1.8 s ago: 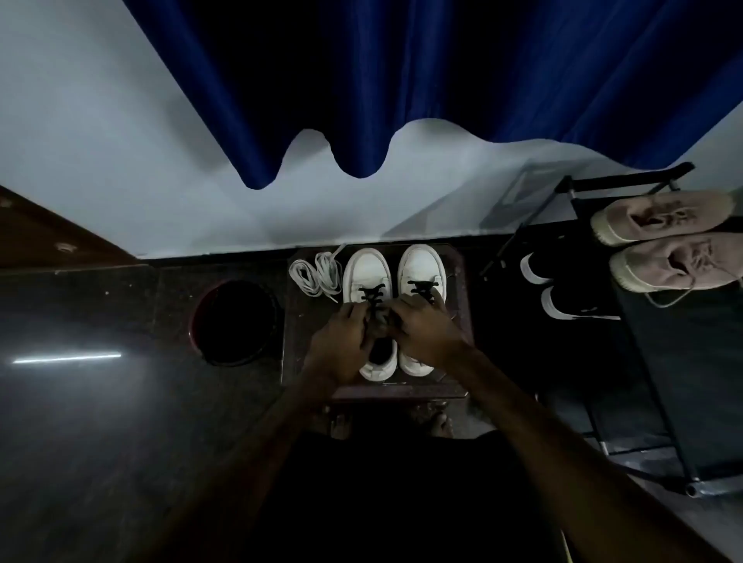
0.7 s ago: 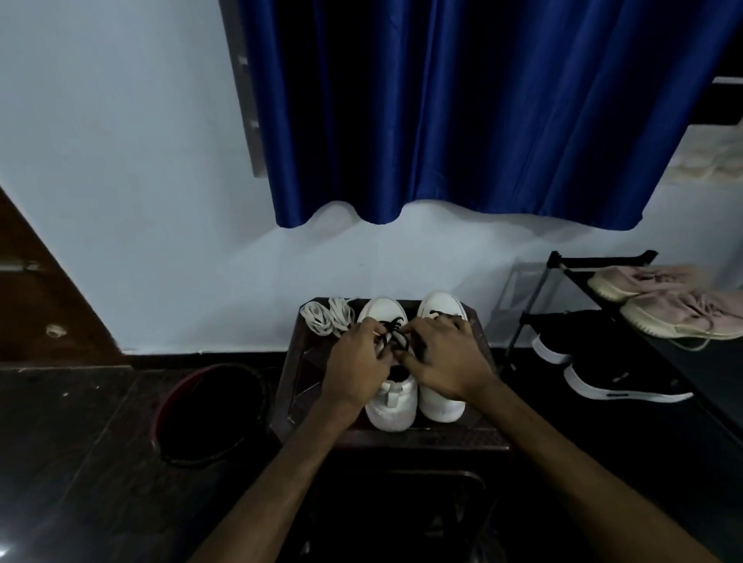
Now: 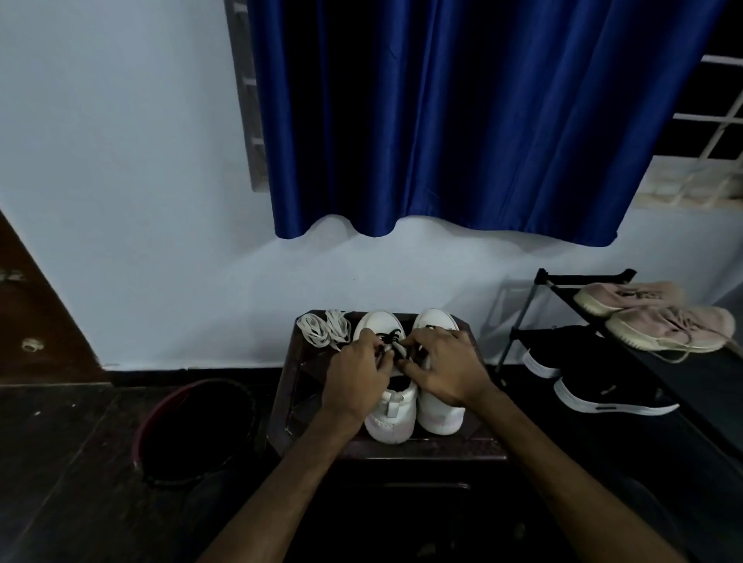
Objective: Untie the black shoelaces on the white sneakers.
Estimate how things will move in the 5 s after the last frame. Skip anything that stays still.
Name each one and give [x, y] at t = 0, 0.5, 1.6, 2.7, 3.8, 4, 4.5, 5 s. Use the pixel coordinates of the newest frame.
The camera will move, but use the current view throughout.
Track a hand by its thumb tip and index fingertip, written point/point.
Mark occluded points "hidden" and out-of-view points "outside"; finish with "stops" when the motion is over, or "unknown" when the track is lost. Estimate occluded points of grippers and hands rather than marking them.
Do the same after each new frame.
black shoelace: [390, 342] [391, 341] [388, 325] [393, 327] [388, 333] [383, 334] [382, 330] [393, 331]
left hand: [391, 346]/[379, 339] [379, 344]/[374, 350] [351, 301]/[330, 330] [406, 344]/[403, 330] [380, 332]/[379, 325] [373, 326]/[381, 323] [347, 288]/[356, 305] [396, 325]/[388, 331]
right hand: [399, 358]/[402, 349] [397, 354]/[402, 349] [412, 295]/[408, 300] [404, 295]/[392, 291] [394, 344]/[389, 336] stops

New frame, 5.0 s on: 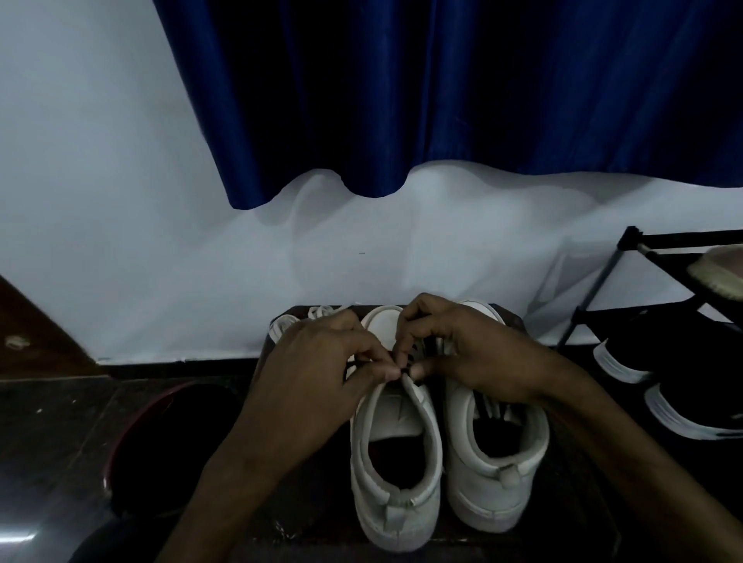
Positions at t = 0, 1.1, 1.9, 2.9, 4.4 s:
black shoelace: [398, 370] [380, 367] [371, 375] [366, 372] [375, 371]
left hand: [402, 365]/[392, 368] [321, 328]/[328, 334] [395, 436]/[397, 365] [387, 442]/[386, 361] [389, 441]/[390, 366]
right hand: [406, 378]/[393, 367] [409, 379]/[395, 374] [386, 377]/[392, 388] [374, 396]/[380, 387] [384, 378]/[383, 375]

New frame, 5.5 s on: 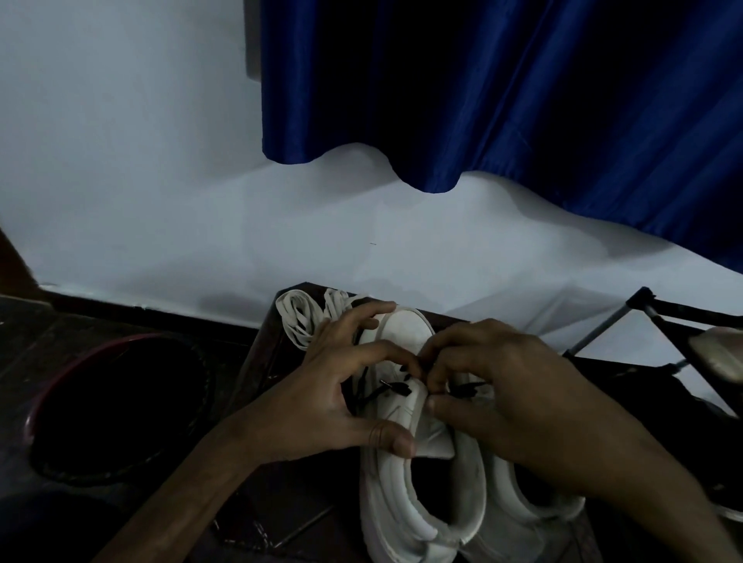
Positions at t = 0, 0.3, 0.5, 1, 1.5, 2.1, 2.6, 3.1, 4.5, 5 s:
black shoelace: [416, 380] [436, 370] [433, 368] [448, 375] [449, 370] [451, 372] [462, 373] [454, 371] [461, 369] [453, 371]
left hand: [419, 451]/[430, 371] [419, 448]/[428, 376] [432, 398]/[425, 373] [433, 417]/[444, 390] [436, 374]/[443, 361] [452, 348]/[451, 374] [486, 393]/[475, 379] [464, 360]/[448, 373] [471, 378]/[473, 380] [390, 286]/[400, 296]
right hand: [420, 403]/[424, 394] [535, 286]/[535, 298] [462, 336]/[462, 332] [442, 385]/[429, 368] [444, 383]/[429, 365] [443, 383]/[428, 366] [442, 378]/[422, 359] [449, 377]/[430, 367] [446, 380]/[425, 361] [455, 380]/[436, 372]

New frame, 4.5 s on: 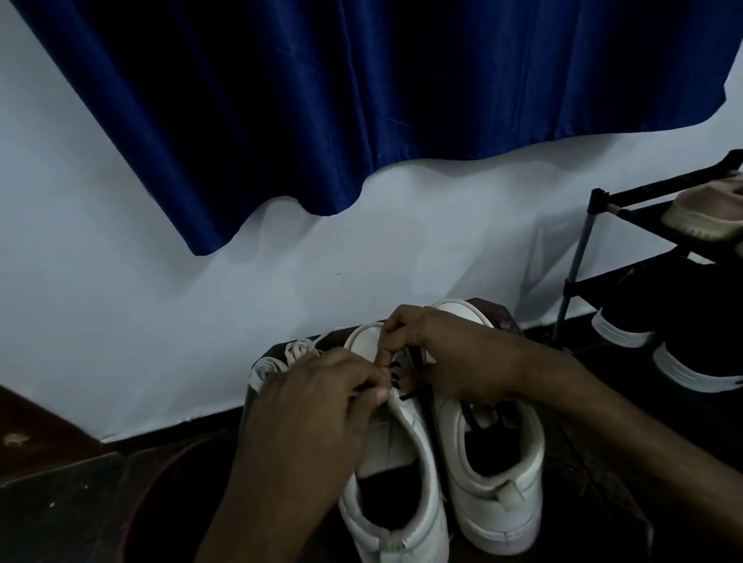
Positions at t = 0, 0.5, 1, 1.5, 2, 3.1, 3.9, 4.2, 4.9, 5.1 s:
black shoelace: [395, 373] [374, 384] [354, 394] [377, 381] [360, 390] [346, 395] [361, 381] [364, 382] [365, 381] [371, 380]
left hand: [387, 383]/[398, 382] [284, 337]/[291, 343] [374, 447]/[378, 384] [383, 441]/[357, 359] [389, 436]/[360, 348] [374, 437]/[346, 363] [371, 437]/[347, 366] [369, 441]/[347, 371] [364, 436]/[347, 370] [359, 437]/[352, 378]
right hand: [400, 385]/[368, 378] [407, 381]/[378, 385] [360, 399]/[373, 407] [389, 349]/[387, 359] [362, 395]/[372, 398] [365, 398]/[368, 404] [379, 332]/[385, 350] [416, 296]/[402, 285] [398, 295]/[391, 316] [402, 339]/[401, 346]

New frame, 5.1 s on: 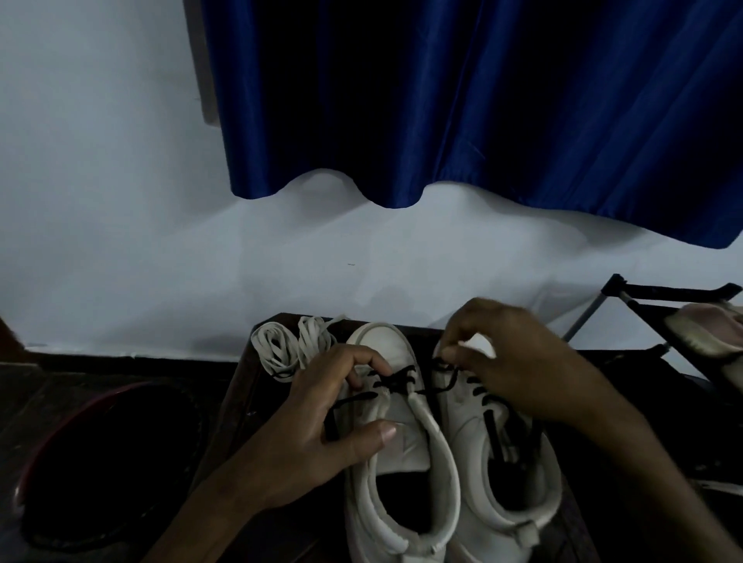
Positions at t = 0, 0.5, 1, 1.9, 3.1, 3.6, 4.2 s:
black shoelace: [399, 381] [412, 384] [413, 380] [419, 381] [414, 378] [418, 379] [405, 376]
left hand: [392, 434]/[390, 373] [413, 389]/[406, 388] [413, 373]/[410, 384] [417, 375]/[417, 372] [381, 313]/[382, 336] [417, 381]/[429, 373] [358, 326]/[359, 332]
right hand: [442, 351]/[441, 358] [424, 378]/[395, 376] [417, 382]/[402, 370] [416, 384]/[403, 369] [415, 383]/[407, 369] [411, 384]/[399, 363] [418, 384]/[408, 370]

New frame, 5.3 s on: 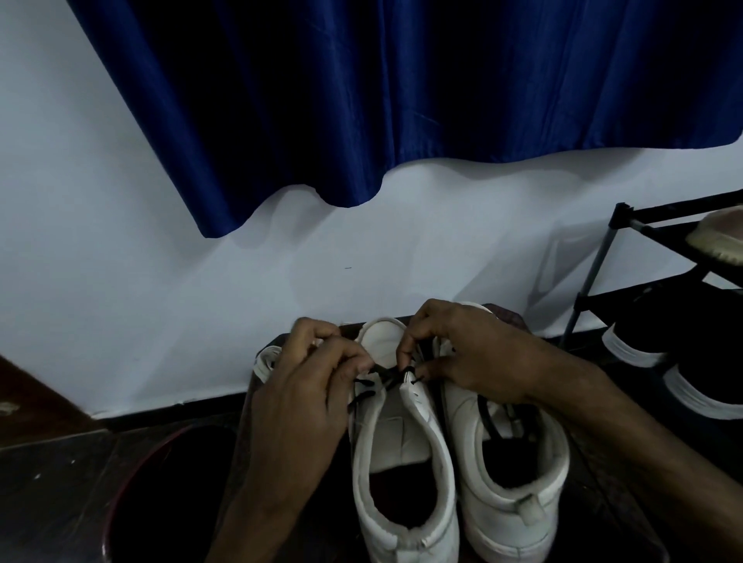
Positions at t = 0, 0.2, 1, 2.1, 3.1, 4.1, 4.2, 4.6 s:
black shoelace: [385, 376] [375, 376] [376, 378] [386, 369] [361, 382] [379, 371] [387, 363] [360, 382]
left hand: [361, 353]/[367, 360] [313, 340]/[314, 352] [367, 396]/[371, 379] [376, 427]/[376, 372] [374, 428]/[369, 365] [378, 428]/[370, 366] [380, 427]/[370, 369] [378, 428]/[368, 363]
right hand: [406, 378]/[392, 369] [410, 376]/[396, 367] [383, 380]/[392, 384] [395, 306]/[401, 332] [375, 396]/[373, 400] [387, 348]/[392, 364] [421, 293]/[421, 306] [367, 382]/[368, 384]

